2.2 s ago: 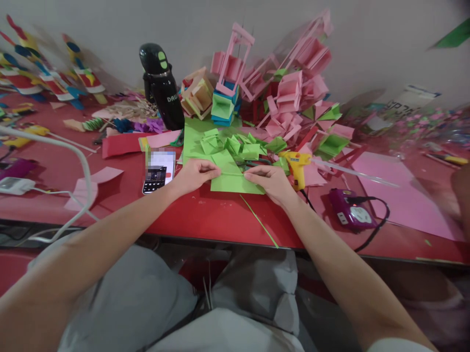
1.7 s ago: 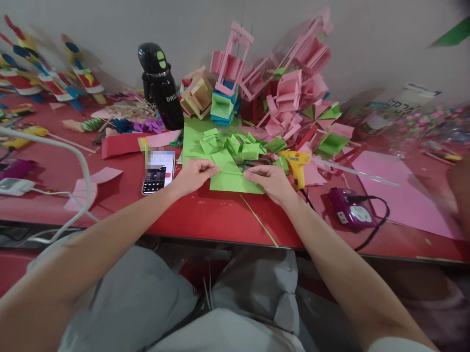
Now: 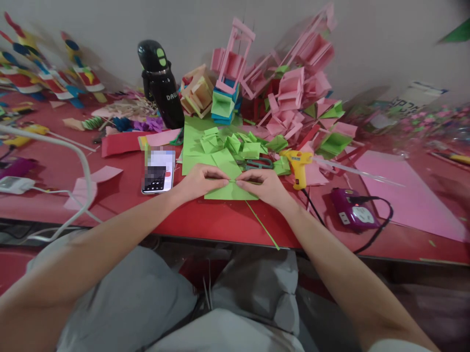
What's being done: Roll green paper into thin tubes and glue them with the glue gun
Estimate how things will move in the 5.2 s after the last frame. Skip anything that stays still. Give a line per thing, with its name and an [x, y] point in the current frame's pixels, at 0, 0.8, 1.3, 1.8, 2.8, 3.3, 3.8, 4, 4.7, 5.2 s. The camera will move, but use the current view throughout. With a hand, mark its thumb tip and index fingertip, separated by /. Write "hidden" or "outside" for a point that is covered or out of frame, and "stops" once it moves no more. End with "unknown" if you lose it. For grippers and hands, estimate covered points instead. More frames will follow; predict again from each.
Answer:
left hand: [231, 184]/[229, 183] [234, 185]/[231, 184] [233, 189]/[232, 185] [233, 188]/[233, 187] [228, 189]/[228, 190] [221, 184]/[226, 184] [228, 184]/[227, 182] [226, 181]/[224, 179] [224, 179]/[222, 176] [225, 175]/[223, 174]
right hand: [236, 184]/[236, 183] [235, 185]/[236, 184] [235, 187]/[235, 185] [234, 186]/[234, 185] [236, 187]/[235, 185] [236, 186]/[236, 185] [236, 184]/[237, 182] [239, 181]/[239, 179] [240, 177]/[242, 177] [240, 177]/[243, 177]

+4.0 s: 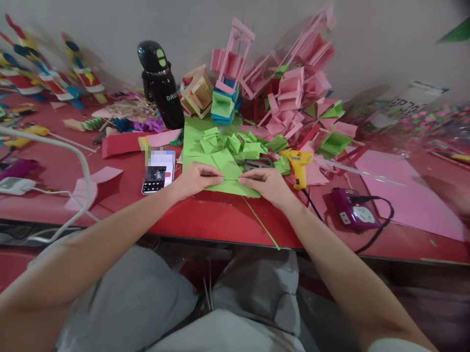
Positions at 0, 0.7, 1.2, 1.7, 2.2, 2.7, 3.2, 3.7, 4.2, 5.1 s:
green paper sheet rolled into a tube: [231, 187] [231, 183] [231, 182] [231, 183] [231, 183] [234, 189] [243, 184] [241, 193] [236, 193] [225, 202]
left hand: [226, 182]/[224, 179] [224, 179]/[222, 176] [225, 175]/[223, 174] [226, 180]/[225, 178] [225, 181]/[225, 178] [233, 190]/[228, 188] [239, 185]/[235, 192] [235, 191]/[236, 180] [227, 190]/[234, 185] [221, 195]/[223, 193]
right hand: [239, 181]/[239, 179] [241, 177]/[242, 177] [240, 177]/[243, 177] [239, 179]/[240, 178] [238, 181]/[240, 180] [239, 181]/[242, 174] [239, 182]/[240, 182] [235, 190]/[230, 185] [237, 188]/[238, 179] [235, 192]/[237, 189]

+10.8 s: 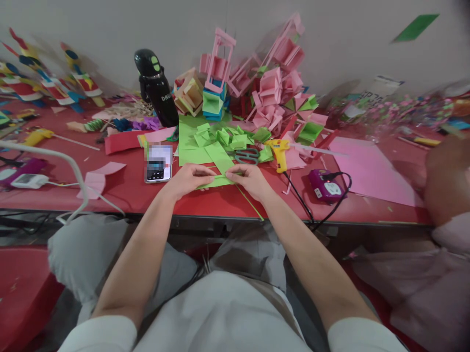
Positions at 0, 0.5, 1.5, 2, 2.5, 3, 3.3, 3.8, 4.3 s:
green paper sheet rolled into a tube: [220, 181] [220, 180] [222, 186] [229, 177] [230, 173] [229, 172] [228, 172] stops
left hand: [218, 180]/[218, 178] [217, 177]/[217, 177] [225, 187]/[224, 189] [230, 177]/[226, 182] [225, 174]/[224, 176] [225, 175]/[222, 181] [221, 174]/[220, 180] [220, 174]/[220, 176] [220, 174]/[218, 183]
right hand: [225, 176]/[226, 174] [225, 176]/[226, 176] [226, 177]/[229, 166] [230, 170]/[232, 171] [233, 165]/[233, 173] stops

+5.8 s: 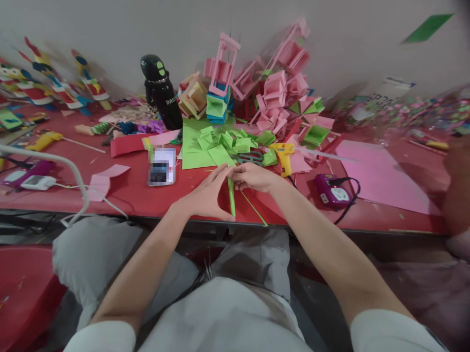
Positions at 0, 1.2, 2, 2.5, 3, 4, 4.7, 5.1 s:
yellow hot glue gun: [283, 154] [283, 154] [284, 151] [299, 144] [287, 152] [256, 170] [256, 173] [255, 175]
right hand: [222, 179]/[230, 181] [230, 178]/[233, 183] [278, 162]/[287, 158] [288, 153]/[296, 147] unknown

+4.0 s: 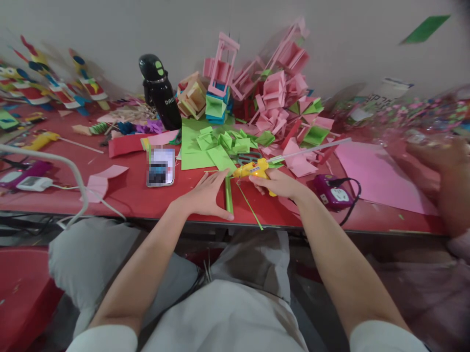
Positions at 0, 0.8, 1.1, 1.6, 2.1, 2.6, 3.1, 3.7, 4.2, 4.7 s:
yellow hot glue gun: [256, 171] [256, 174] [255, 176] [256, 178] [257, 183] [257, 189] [258, 194] [295, 174] [295, 177] [296, 178]
right hand: [248, 179]/[261, 191] [248, 182]/[252, 185] [249, 184]/[253, 190] [250, 188]/[254, 192] [251, 193]/[254, 195] [253, 200]/[256, 203] [256, 207]/[253, 205] [285, 186]/[287, 182] [283, 185]/[285, 179] [297, 192]/[315, 180]

